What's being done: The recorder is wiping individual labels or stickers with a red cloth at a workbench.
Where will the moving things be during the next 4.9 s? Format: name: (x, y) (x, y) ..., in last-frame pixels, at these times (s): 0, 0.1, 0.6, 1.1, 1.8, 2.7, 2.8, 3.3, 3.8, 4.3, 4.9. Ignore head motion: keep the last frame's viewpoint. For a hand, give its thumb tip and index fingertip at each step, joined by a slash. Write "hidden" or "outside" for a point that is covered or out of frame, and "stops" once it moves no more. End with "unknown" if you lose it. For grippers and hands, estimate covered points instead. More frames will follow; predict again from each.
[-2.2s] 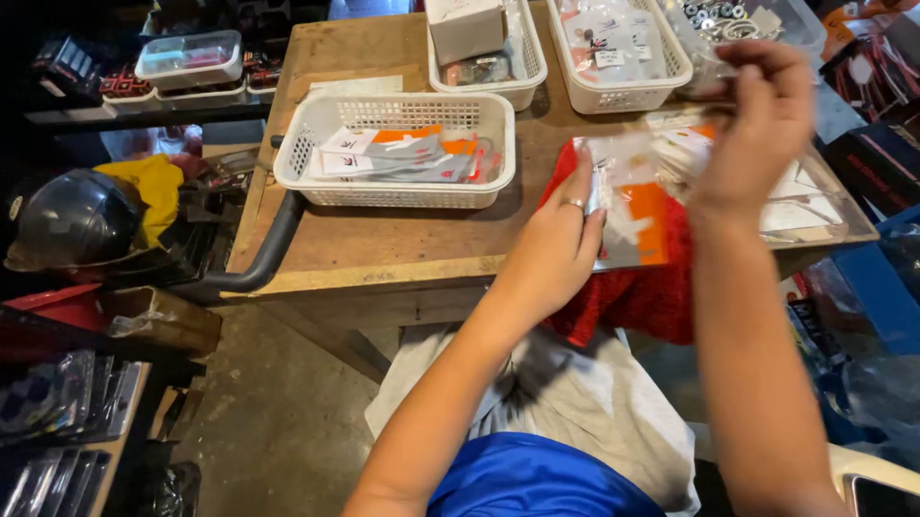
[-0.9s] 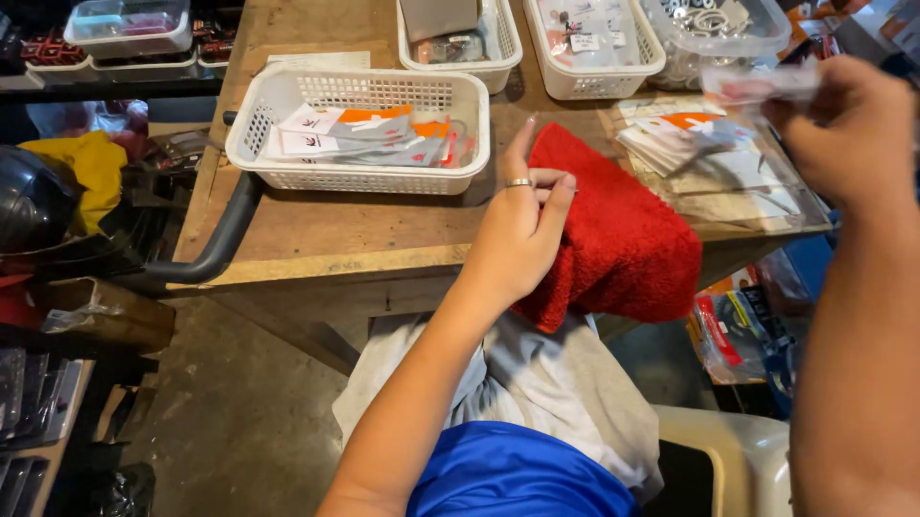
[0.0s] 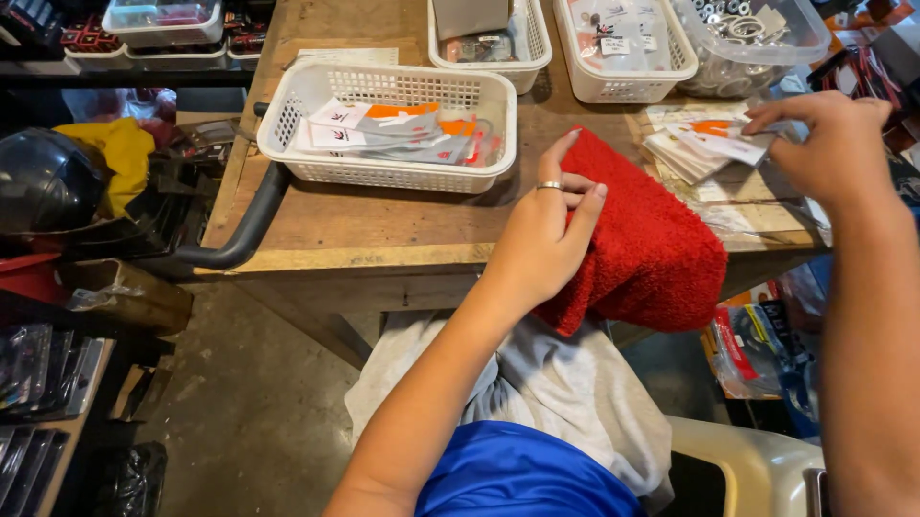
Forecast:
left hand: (596, 195)/(570, 135) (595, 195)/(571, 135) (595, 198)/(572, 135) (599, 199)/(581, 140) (608, 224)/(611, 191) (610, 226)/(614, 193) stops
right hand: (772, 136)/(755, 129) (785, 155)/(750, 144) (743, 151)/(727, 129) (728, 143)/(689, 134) (706, 167)/(712, 126) (692, 185)/(712, 126) (684, 188)/(688, 149) (688, 189)/(693, 140) (688, 184)/(701, 128) (696, 170)/(700, 130) (698, 168)/(706, 119)

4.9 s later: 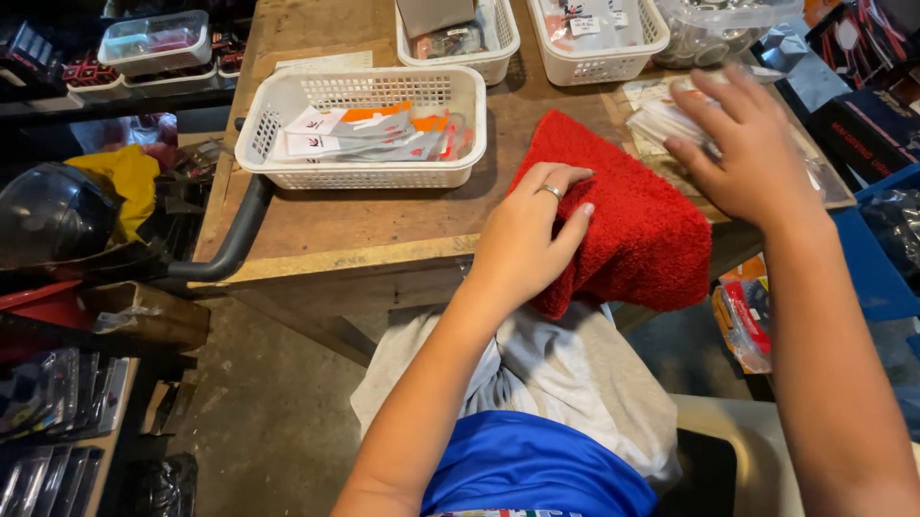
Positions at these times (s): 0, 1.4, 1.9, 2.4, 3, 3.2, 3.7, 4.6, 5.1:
red cloth: (621, 220) (589, 222) (694, 188) (630, 256) (629, 256) (619, 231) (616, 246) (598, 260) (617, 250)
white and orange plastic packet with red ring: (351, 122) (363, 69) (581, 184) (530, 173) (534, 165) (552, 171) (536, 161) (557, 171) (515, 159)
left hand: (584, 211)/(585, 176) (340, 95)/(335, 89) (561, 208)/(554, 213) (569, 224)/(560, 187) (556, 208)/(558, 184) (553, 203)/(556, 180) (553, 197)/(555, 176) (552, 201)/(553, 177) (555, 205)/(559, 172)
right hand: (673, 143)/(677, 92) (634, 181)/(626, 184) (772, 149)/(745, 110) (615, 195)/(588, 170) (564, 192)/(572, 130) (567, 291)/(579, 198) (561, 171)/(580, 124) (617, 233)/(589, 200) (567, 169)/(536, 150)

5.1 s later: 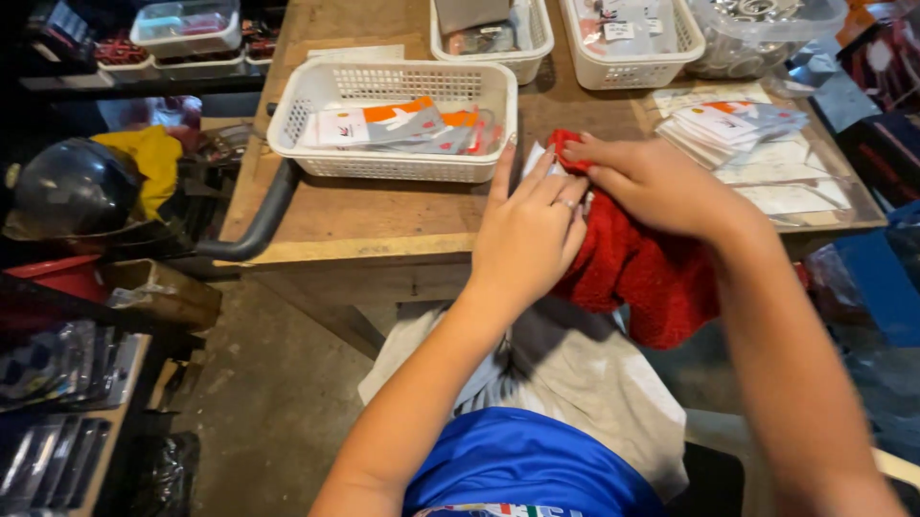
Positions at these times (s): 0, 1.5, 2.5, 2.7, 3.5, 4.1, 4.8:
red cloth: (640, 258) (622, 271) (613, 268) (609, 271) (630, 263) (603, 277) (610, 266)
white and orange plastic packet with red ring: (543, 162) (567, 180) (569, 177) (565, 165) (585, 179) stops
left hand: (580, 210)/(586, 177) (566, 212)/(569, 158) (570, 215)/(576, 158) (575, 208)/(579, 153) (573, 208)/(572, 156) (567, 205)/(576, 155) (576, 210)/(583, 172)
right hand: (596, 175)/(565, 155) (609, 206)/(587, 176) (601, 216)/(591, 182) (596, 193)/(590, 164) (626, 183)/(619, 155) (613, 217)/(613, 182) (611, 178)/(610, 155)

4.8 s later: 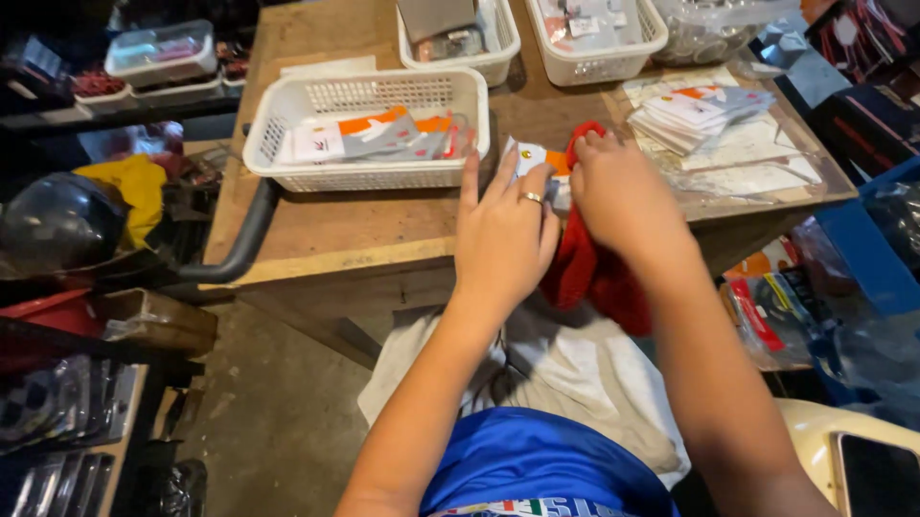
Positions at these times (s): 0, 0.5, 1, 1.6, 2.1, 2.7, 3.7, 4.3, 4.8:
red cloth: (589, 256) (582, 274) (599, 280) (763, 238) (709, 241) (634, 267) (617, 262) (607, 249) (594, 241)
white and orange plastic packet with red ring: (549, 171) (558, 171) (560, 173) (550, 162) (580, 171) (571, 185) (555, 166) (541, 174) (530, 185)
left hand: (547, 205)/(549, 167) (546, 205)/(545, 162) (552, 209)/(559, 175) (621, 255)/(600, 189) (566, 232)/(568, 169) (557, 267)/(570, 204) (550, 262)/(559, 203) (556, 260)/(559, 203) (554, 253)/(554, 212)
right hand: (580, 168)/(577, 145) (589, 212)/(575, 181) (613, 239)/(590, 204) (898, 163)/(842, 129) (593, 246)/(589, 231) (598, 201)/(594, 182) (566, 196)/(577, 154) (570, 164)/(553, 131) (546, 155)/(526, 129)

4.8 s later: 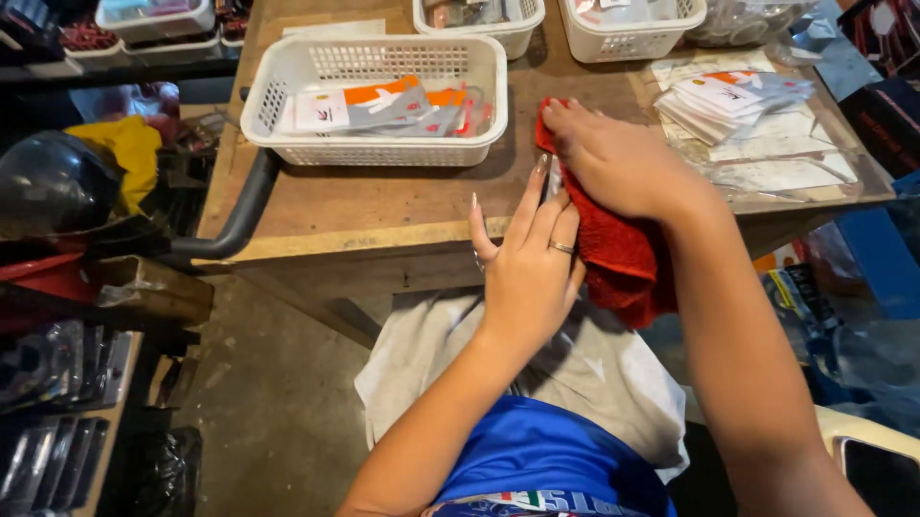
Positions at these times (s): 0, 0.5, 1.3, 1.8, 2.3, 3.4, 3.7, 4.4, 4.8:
red cloth: (615, 237) (621, 237) (620, 248) (637, 244) (629, 250) (624, 253) (609, 265) (623, 274) (797, 249)
white and orange plastic packet with red ring: (553, 172) (558, 172) (567, 170) (568, 165) (578, 170) (559, 183) (569, 167) (590, 194) (617, 166)
left hand: (572, 246)/(578, 203) (565, 270)/(578, 196) (565, 271)/(580, 197) (570, 273)/(581, 197) (570, 268)/(580, 199) (573, 263)/(577, 205) (566, 264)/(574, 208) (569, 243)/(583, 228) (578, 154)/(572, 114)
right hand: (572, 141)/(552, 112) (581, 152)/(571, 114) (595, 178)/(593, 123) (612, 145)/(598, 112) (585, 265)/(604, 173) (591, 159)/(540, 135) (572, 206)/(570, 136) (657, 250)/(636, 210) outside

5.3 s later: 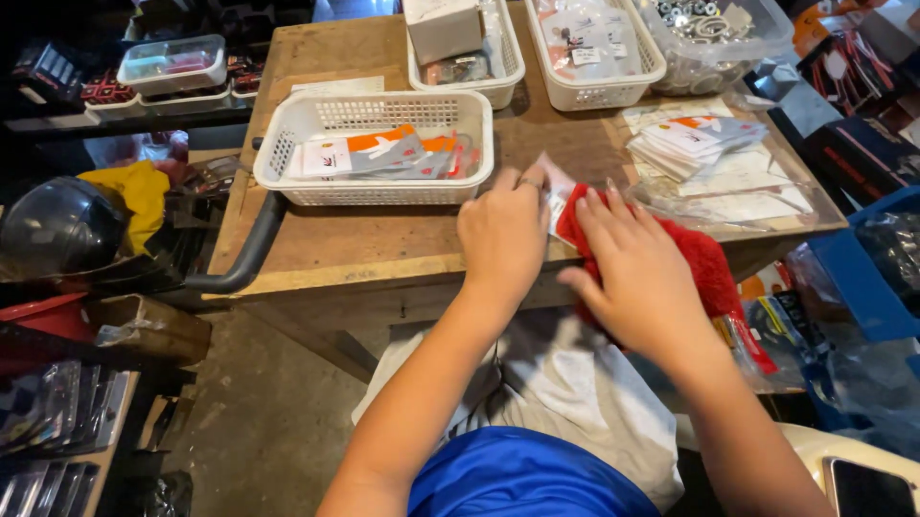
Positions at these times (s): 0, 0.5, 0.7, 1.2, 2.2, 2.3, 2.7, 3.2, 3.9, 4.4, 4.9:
red cloth: (668, 258) (635, 274) (640, 270) (622, 267) (589, 270) (586, 272) (600, 271) (596, 265) (601, 275) (608, 268) (607, 267)
white and orange plastic packet with red ring: (556, 194) (540, 191) (545, 188) (547, 187) (550, 193) (552, 193) (540, 185) (545, 184) stops
left hand: (543, 203)/(538, 193) (568, 239)/(567, 181) (586, 228)/(560, 181) (558, 226)/(557, 181) (564, 224)/(549, 181) (564, 225)/(550, 183) (561, 223)/(549, 181) (563, 221)/(554, 175) (568, 214)/(549, 130) (564, 212)/(517, 121) (565, 210)/(529, 123)
right hand: (558, 271)/(577, 199) (573, 224)/(570, 173) (588, 253)/(582, 191) (580, 208)/(591, 158) (573, 284)/(600, 209) (578, 271)/(601, 205) (576, 213)/(580, 167) (584, 217)/(589, 190) (585, 213)/(583, 203) (592, 201)/(581, 183) (595, 205)/(592, 201)

